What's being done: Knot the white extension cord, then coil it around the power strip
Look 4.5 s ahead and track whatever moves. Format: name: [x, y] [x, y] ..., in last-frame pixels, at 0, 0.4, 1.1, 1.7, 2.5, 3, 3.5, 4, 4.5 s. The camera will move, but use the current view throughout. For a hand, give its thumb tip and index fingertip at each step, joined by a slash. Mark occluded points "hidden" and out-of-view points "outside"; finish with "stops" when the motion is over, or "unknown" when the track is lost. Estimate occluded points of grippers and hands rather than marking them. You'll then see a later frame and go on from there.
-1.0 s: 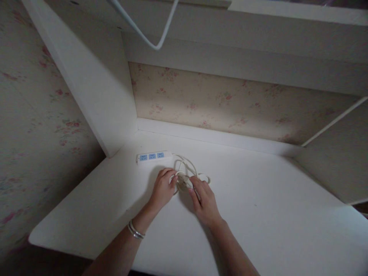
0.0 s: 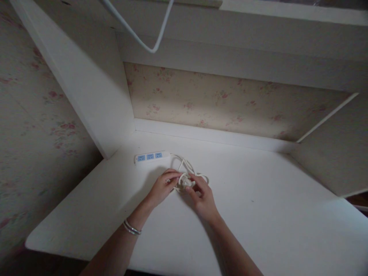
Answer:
left hand: [179, 177]/[184, 176] [181, 180]/[186, 177] [182, 182]/[187, 180] [181, 179]/[185, 178] [180, 181]/[183, 177] [178, 179]/[182, 174] [177, 177]/[180, 172] [176, 174]/[172, 166] [175, 175]/[172, 164]
right hand: [188, 187]/[188, 174] [190, 188]/[188, 173] [188, 190]/[189, 186] [191, 185]/[191, 185] [195, 179]/[195, 179] [194, 180]/[197, 180] [195, 179]/[196, 179] [196, 176]/[197, 181] [192, 191]/[189, 189]

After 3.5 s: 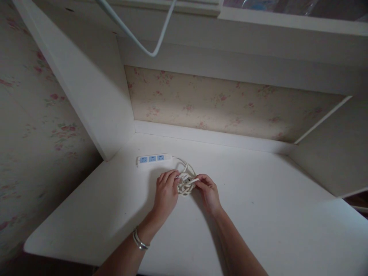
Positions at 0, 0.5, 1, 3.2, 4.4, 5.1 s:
left hand: [177, 179]/[180, 174] [176, 176]/[172, 167] [176, 176]/[172, 165] [183, 186]/[185, 183] [185, 181]/[187, 175] [186, 180]/[181, 174]
right hand: [195, 181]/[197, 180] [196, 178]/[197, 183] [192, 192]/[189, 191] unknown

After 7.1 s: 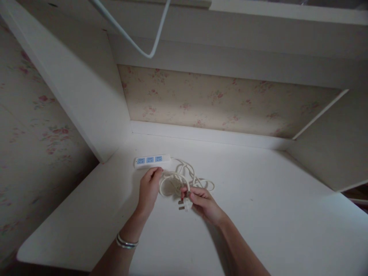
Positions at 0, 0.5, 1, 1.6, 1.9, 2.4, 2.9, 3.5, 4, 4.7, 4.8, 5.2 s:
white power strip with extension cord: [178, 176] [182, 180] [181, 179] [183, 177] [184, 179] [187, 177] [188, 177] [185, 171] [190, 172] [194, 171] stops
left hand: [161, 168]/[164, 170] [172, 179]/[175, 176] [174, 177]/[175, 175] [182, 182]/[177, 169] [182, 182]/[177, 174] [184, 186]/[187, 187] [167, 170]/[169, 179] [162, 169]/[165, 174] [163, 171]/[164, 176] [167, 176]/[166, 185] [167, 178]/[164, 188] [162, 183]/[167, 186]
right hand: [190, 193]/[182, 190] [198, 182]/[191, 183] [200, 185]/[196, 184] [189, 189]/[183, 189] [186, 191]/[182, 185] [193, 182]/[194, 179] [216, 174]/[212, 174] [187, 192]/[186, 190] [215, 175]/[212, 173] [228, 174]/[227, 173] stops

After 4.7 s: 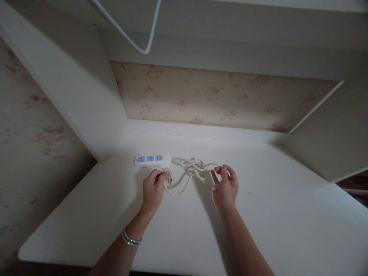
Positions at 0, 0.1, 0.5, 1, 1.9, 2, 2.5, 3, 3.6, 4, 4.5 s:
white power strip with extension cord: [191, 167] [192, 167] [191, 167] [191, 167] [190, 167] [190, 167] [188, 166] [188, 175] [186, 173] [188, 181] [188, 181]
left hand: [165, 173]/[164, 181] [165, 175]/[162, 184] [160, 180]/[164, 182] [186, 196]/[182, 197] [183, 181]/[182, 190] [183, 181]/[182, 190] [183, 182]/[182, 191] [185, 183]/[186, 188] [183, 180]/[184, 185] [187, 185]/[186, 190] [184, 183]/[187, 187]
right hand: [225, 168]/[224, 167] [225, 168]/[225, 167] [226, 168]/[226, 168] [225, 167]/[225, 167] [218, 169]/[217, 166] [219, 172]/[216, 167] [203, 172]/[197, 168] [197, 185]/[193, 183] [200, 177]/[196, 176] [202, 171]/[200, 167] [198, 184]/[193, 175]

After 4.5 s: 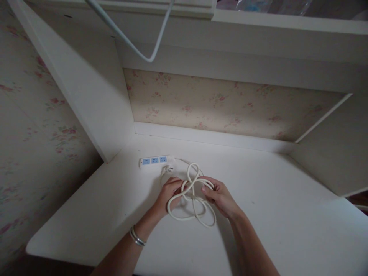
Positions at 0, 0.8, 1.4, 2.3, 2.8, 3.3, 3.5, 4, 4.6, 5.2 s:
white power strip with extension cord: [191, 186] [193, 198] [199, 206] [192, 181] [185, 180] [186, 184] [188, 181] [186, 184] [185, 183] [181, 184]
left hand: [187, 188]/[190, 191] [187, 190]/[183, 182] [188, 197]/[191, 189] [191, 189]/[190, 185] [182, 180]/[181, 178] [184, 183]/[186, 183] [187, 186]/[187, 181] [179, 178]/[181, 181] [174, 176]/[175, 180] [176, 176]/[179, 179]
right hand: [201, 189]/[196, 181] [207, 215]/[205, 211] [215, 233]/[211, 234] [201, 192]/[197, 192] [191, 194]/[192, 190] [206, 191]/[202, 185] [208, 190]/[204, 185] [217, 185]/[214, 181] [216, 186]/[214, 196] [189, 187]/[180, 184]

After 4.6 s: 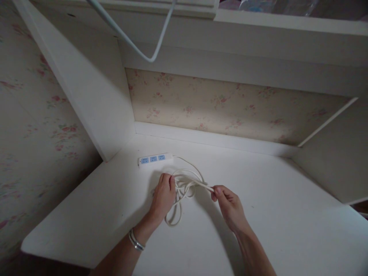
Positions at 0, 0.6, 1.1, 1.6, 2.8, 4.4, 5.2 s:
white power strip with extension cord: [183, 185] [179, 185] [180, 180] [182, 185] [190, 184] [188, 192] [189, 192]
left hand: [172, 177]/[174, 181] [175, 178]/[177, 180] [174, 179]/[174, 180] [167, 175]/[170, 180] [186, 194]/[184, 179] [182, 183]/[182, 191] [182, 182]/[183, 183]
right hand: [215, 189]/[213, 200] [187, 189]/[179, 186] [187, 177]/[185, 186] [229, 173]/[224, 175] [247, 178]/[249, 182] [227, 178]/[227, 179] [208, 184]/[206, 183]

